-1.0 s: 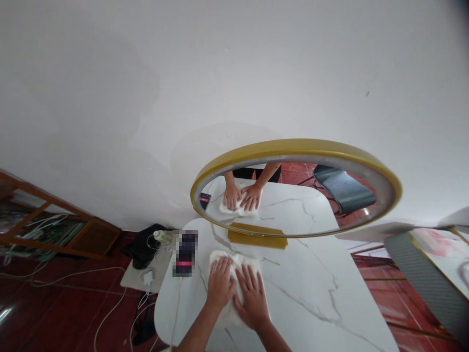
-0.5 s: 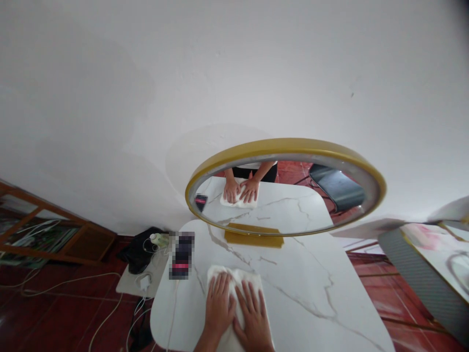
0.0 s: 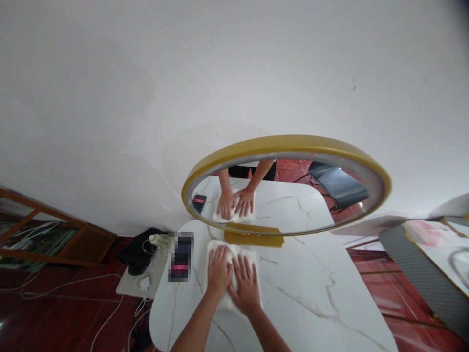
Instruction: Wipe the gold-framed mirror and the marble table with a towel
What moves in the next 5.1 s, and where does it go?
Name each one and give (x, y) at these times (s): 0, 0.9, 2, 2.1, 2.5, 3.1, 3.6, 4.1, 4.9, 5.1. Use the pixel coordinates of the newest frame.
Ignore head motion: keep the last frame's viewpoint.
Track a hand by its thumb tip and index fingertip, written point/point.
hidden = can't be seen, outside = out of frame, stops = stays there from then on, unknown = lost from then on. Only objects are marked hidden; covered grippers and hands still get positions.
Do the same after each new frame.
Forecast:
white towel: (232, 274) (254, 295) (316, 320) (325, 321) (339, 296) (331, 253) (334, 257) (351, 305) (284, 323) (259, 321)
left hand: (227, 263)/(229, 248) (249, 290)/(251, 271) (303, 314)/(306, 292) (312, 314)/(314, 292) (329, 291)/(329, 270) (324, 250)/(321, 234) (326, 253)/(326, 237) (342, 299)/(342, 278) (272, 321)/(277, 297) (247, 321)/(253, 296)

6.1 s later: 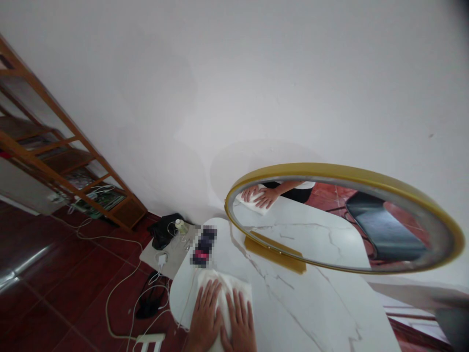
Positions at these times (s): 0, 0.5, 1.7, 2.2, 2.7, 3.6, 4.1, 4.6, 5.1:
white towel: (224, 312) (235, 283) (235, 264) (278, 314) (308, 331) (319, 304) (316, 301) (312, 300) (311, 298)
left hand: (215, 307)/(222, 286) (227, 279)/(234, 262) (232, 262)/(238, 246) (259, 294)/(262, 279) (245, 266)/(248, 251) stops
right hand: (225, 322)/(228, 297) (232, 296)/(236, 276) (235, 273)/(241, 256) (260, 310)/(268, 284) (291, 325)/(290, 299) (306, 284)/(316, 274) (302, 282)/(306, 267) (299, 282)/(302, 267) (297, 281)/(299, 266)

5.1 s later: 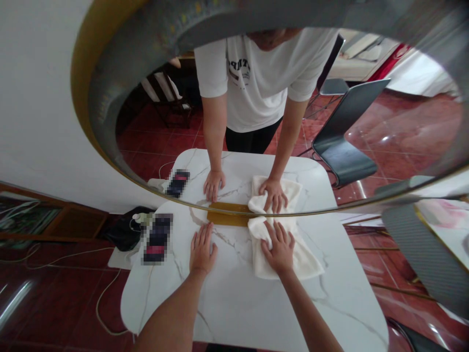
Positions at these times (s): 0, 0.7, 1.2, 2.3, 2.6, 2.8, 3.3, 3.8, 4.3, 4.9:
white towel: (281, 251) (247, 247) (269, 251) (288, 251) (282, 254) (286, 254) (275, 253) (245, 250) (283, 256) (241, 249)
right hand: (266, 239)/(267, 223) (228, 238)/(230, 220) (253, 240)/(255, 224) (271, 237)/(270, 222) (266, 241)/(263, 226) (268, 239)/(268, 223) (259, 241)/(259, 224) (226, 244)/(224, 226) (266, 242)/(266, 226) (223, 243)/(221, 225)

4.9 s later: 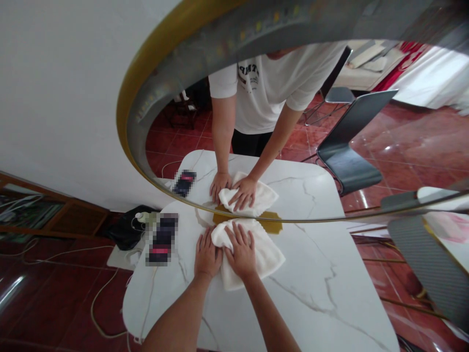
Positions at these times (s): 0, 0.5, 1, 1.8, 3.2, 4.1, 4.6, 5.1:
white towel: (248, 253) (291, 264) (296, 258) (294, 258) (250, 254) (241, 257) (213, 257) (209, 254)
left hand: (218, 247)/(217, 229) (216, 247)/(218, 228) (216, 247)/(218, 227) (217, 247)/(218, 227) (218, 247)/(218, 230) (229, 248)/(220, 231) (218, 241)/(224, 221) (217, 239)/(228, 220)
right hand: (229, 246)/(228, 228) (273, 249)/(274, 232) (278, 243)/(278, 227) (275, 244)/(276, 227) (232, 243)/(233, 225) (257, 251)/(266, 233) (269, 252)/(272, 234) (269, 252)/(270, 234)

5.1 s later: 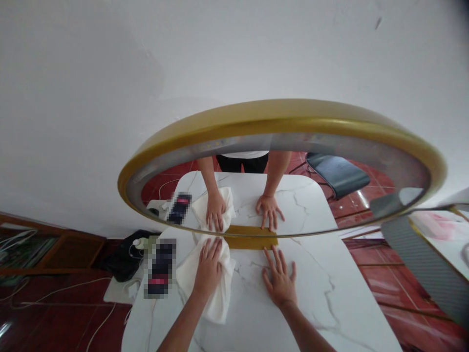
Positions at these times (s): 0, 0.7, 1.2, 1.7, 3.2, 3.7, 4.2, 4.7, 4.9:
white towel: (208, 279) (209, 278) (208, 278) (211, 281) (210, 279) (213, 281) (220, 280) stops
left hand: (215, 262)/(224, 241) (217, 262)/(224, 241) (217, 262)/(222, 239) (220, 270)/(229, 246) (221, 267)/(226, 245) (228, 267)/(231, 246) (234, 261)/(233, 242) stops
right hand: (267, 269)/(267, 250) (263, 271)/(260, 251) (244, 263)/(240, 244) stops

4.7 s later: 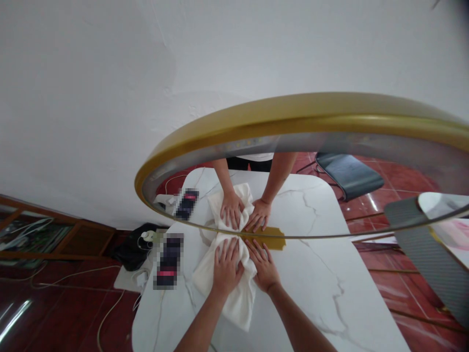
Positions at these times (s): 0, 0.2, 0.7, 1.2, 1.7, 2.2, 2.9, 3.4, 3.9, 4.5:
white towel: (226, 279) (228, 278) (227, 280) (220, 276) (216, 280) (239, 320) (266, 335) (257, 286) (257, 326) (257, 340)
left hand: (239, 262)/(240, 243) (241, 263)/(241, 244) (241, 263)/(240, 244) (230, 259)/(231, 241) (225, 263)/(225, 244) (231, 296)/(233, 275) (252, 321)/(256, 296) (248, 277)/(249, 257) (246, 310)/(250, 288) (246, 338)/(253, 311)
right hand: (252, 266)/(246, 245) (251, 265)/(245, 245) (253, 266)/(246, 245) (255, 262)/(245, 244) (254, 261)/(246, 244) (254, 260)/(247, 245) (267, 349)/(265, 315) (256, 290)/(259, 265) (257, 326)/(259, 298) (255, 343)/(256, 314)

